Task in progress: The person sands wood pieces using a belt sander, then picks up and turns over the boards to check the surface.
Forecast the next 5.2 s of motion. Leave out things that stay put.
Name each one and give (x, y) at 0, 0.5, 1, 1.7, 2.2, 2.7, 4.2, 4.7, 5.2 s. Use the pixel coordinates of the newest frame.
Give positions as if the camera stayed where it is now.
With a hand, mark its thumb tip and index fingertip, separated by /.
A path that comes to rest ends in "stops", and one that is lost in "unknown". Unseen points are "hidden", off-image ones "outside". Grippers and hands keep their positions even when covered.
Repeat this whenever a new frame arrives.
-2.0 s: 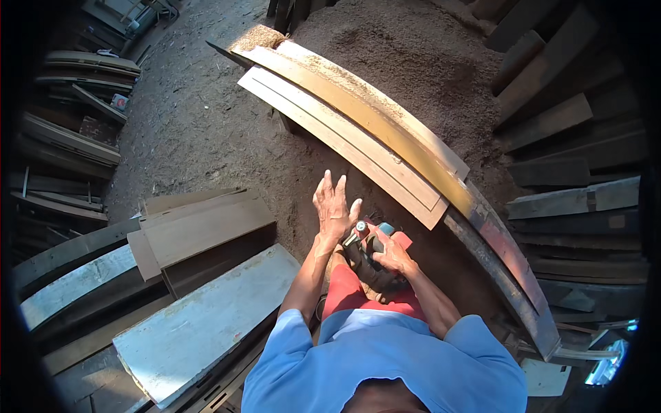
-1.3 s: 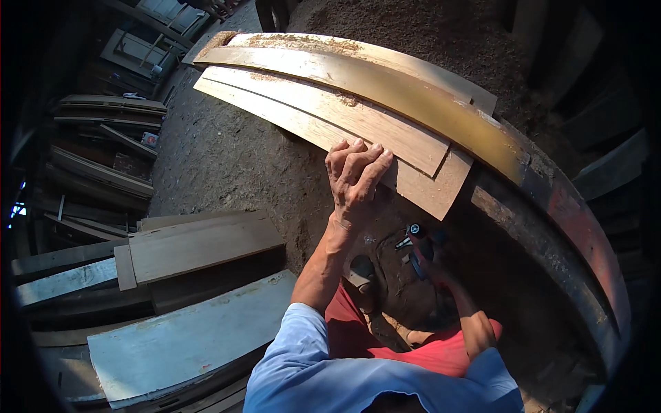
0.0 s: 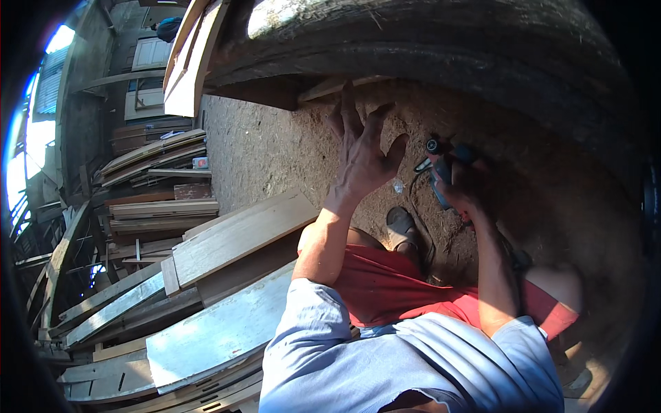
red electric planer with side fence: (450, 173) (448, 172) (413, 181) (174, 193) (198, 132) (186, 125) (176, 112) (173, 114) (170, 113)
left hand: (401, 140)/(391, 105) (394, 124)/(376, 88) (350, 126)/(329, 111) (187, 255)/(220, 237) (252, 217)/(256, 195) (245, 202)/(235, 172) (198, 142)/(199, 140) (190, 138)/(190, 136) (185, 133)/(188, 132)
right hand: (446, 181)/(448, 159) (439, 184)/(450, 157) (405, 195)/(422, 175) (123, 247)/(157, 206) (111, 225)/(154, 150) (108, 194)/(130, 144) (144, 141)/(157, 120) (150, 136)/(161, 120) (149, 134)/(159, 117)

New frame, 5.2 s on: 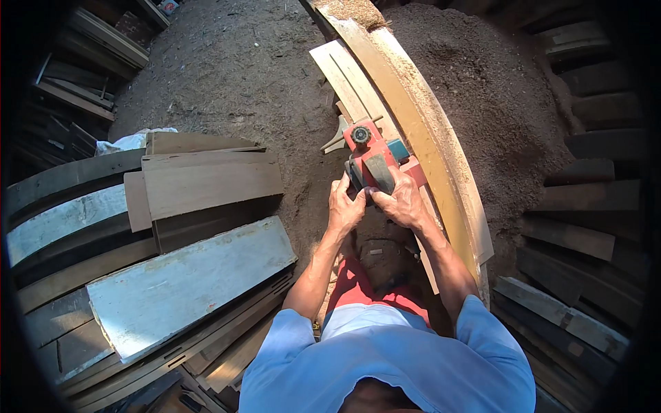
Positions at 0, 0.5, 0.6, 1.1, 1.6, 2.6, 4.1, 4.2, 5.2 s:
red electric planer with side fence: (374, 161) (350, 127) (352, 135) (475, 250) (486, 277) (422, 294) (373, 168) (371, 164) (332, 97)
left hand: (367, 191)/(351, 167) (342, 151)/(331, 140) (337, 159)/(325, 145) (433, 250)/(423, 251) (414, 252)/(408, 251) (415, 313)/(406, 299) (365, 197)/(353, 172) (363, 193)/(351, 169) (328, 126)/(320, 109)
right hand: (373, 192)/(379, 174) (348, 155)/(352, 139) (353, 167)/(355, 152) (474, 281)/(478, 255) (479, 305)/(483, 290) (422, 322)/(429, 309) (374, 200)/(377, 182) (371, 195)/(376, 179) (329, 119)/(337, 107)

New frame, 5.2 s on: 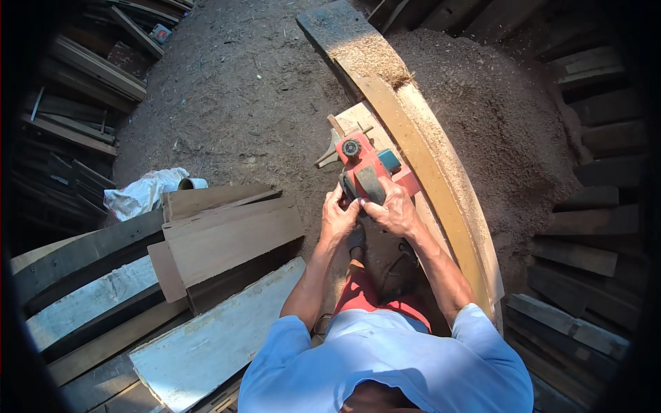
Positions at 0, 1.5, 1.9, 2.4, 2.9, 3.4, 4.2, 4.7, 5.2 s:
red electric planer with side fence: (365, 171) (398, 263) (428, 331) hidden hidden hidden hidden hidden hidden
short reddish wooden block: (166, 272) (166, 272) (166, 272) (166, 272) (166, 272) (166, 272) (166, 272) (168, 272) (208, 258)
left hand: (361, 200)/(351, 180) (373, 191)/(369, 190) (376, 185)/(380, 186) (370, 203)/(368, 188) (383, 204)/(379, 189) (380, 200)/(381, 190) (363, 296)/(359, 277) (176, 272)/(158, 278) (200, 265)/(218, 246)
right hand: (366, 203)/(372, 186) (392, 280)/(395, 276) (415, 324)/(416, 324) (427, 329)/(430, 329) (404, 331)/(407, 333) (403, 333)/(405, 335) (459, 206)/(471, 201) (468, 203)/(475, 198) (467, 208)/(475, 202)

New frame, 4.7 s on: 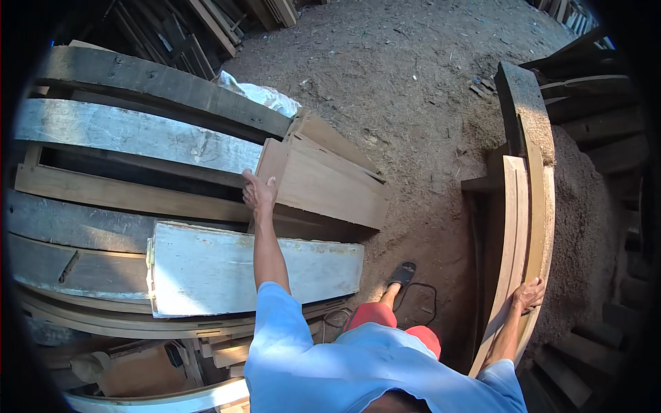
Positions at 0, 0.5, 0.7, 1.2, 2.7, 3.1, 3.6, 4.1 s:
short reddish wooden block: (270, 173) (348, 187) (382, 189) (466, 229) (451, 374) (477, 295) (492, 176) (484, 181)
left hand: (274, 179)/(250, 172) (332, 188)/(356, 183) (367, 191)/(388, 189) (458, 224)/(460, 220) (451, 375)/(448, 372) (480, 294)/(474, 286) (495, 167)/(493, 168) (450, 167)/(480, 166)
right hand: (537, 280)/(542, 280) (536, 283)/(541, 283) (535, 283)/(540, 283) (532, 283)/(538, 283) (528, 271)/(538, 274) (525, 273)/(537, 276) (523, 286)/(537, 285) (524, 285)/(537, 283)

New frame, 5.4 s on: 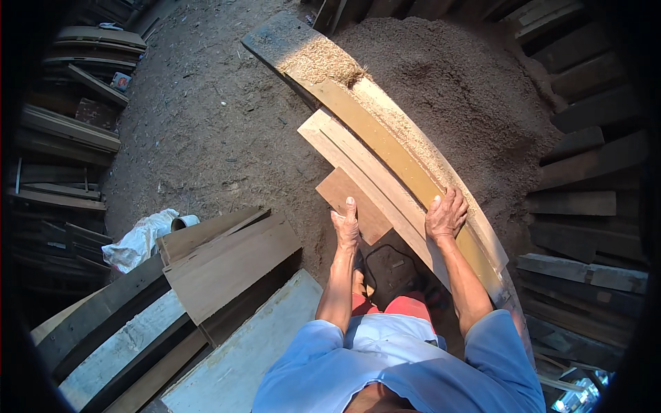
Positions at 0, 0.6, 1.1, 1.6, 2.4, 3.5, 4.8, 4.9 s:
short reddish wooden block: (354, 205) (330, 184) (377, 234) (412, 271) (436, 293) (365, 266) (200, 302) (181, 302)
left hand: (353, 199)/(346, 193) (324, 169)/(323, 165) (376, 225)/(368, 218) (417, 268)/(406, 258) (442, 292)/(429, 281) (361, 263)/(361, 258) (207, 308)/(183, 305) (188, 307)/(164, 305)
right hand: (436, 201)/(450, 186) (435, 199)/(448, 186) (427, 194)/(440, 178) (463, 240)/(473, 222) (464, 239)/(474, 222) (478, 234)/(483, 222) (445, 228)/(473, 202) (443, 229)/(471, 203)

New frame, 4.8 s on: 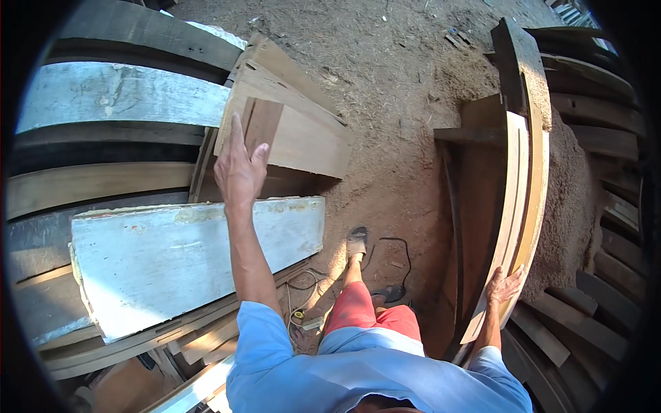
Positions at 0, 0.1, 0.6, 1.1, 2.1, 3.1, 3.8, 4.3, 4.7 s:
short reddish wooden block: (258, 132) (232, 112) (214, 109) (214, 109) (214, 109) hidden hidden hidden hidden
left hand: (264, 146)/(237, 114) (235, 123)/(210, 92) (224, 117)/(201, 92) (379, 293)/(380, 276) (432, 289)/(445, 270) (461, 300)/(486, 296) (509, 289)/(509, 278) (527, 285)/(527, 269) (521, 276)/(529, 270)
right hand: (500, 267)/(524, 266) (498, 267)/(523, 266) (495, 264)/(521, 265) (490, 258)/(517, 255) (410, 343)/(404, 344) (367, 330)/(361, 327) (362, 325)/(360, 324) (349, 300)/(345, 295) (360, 306)/(360, 306)

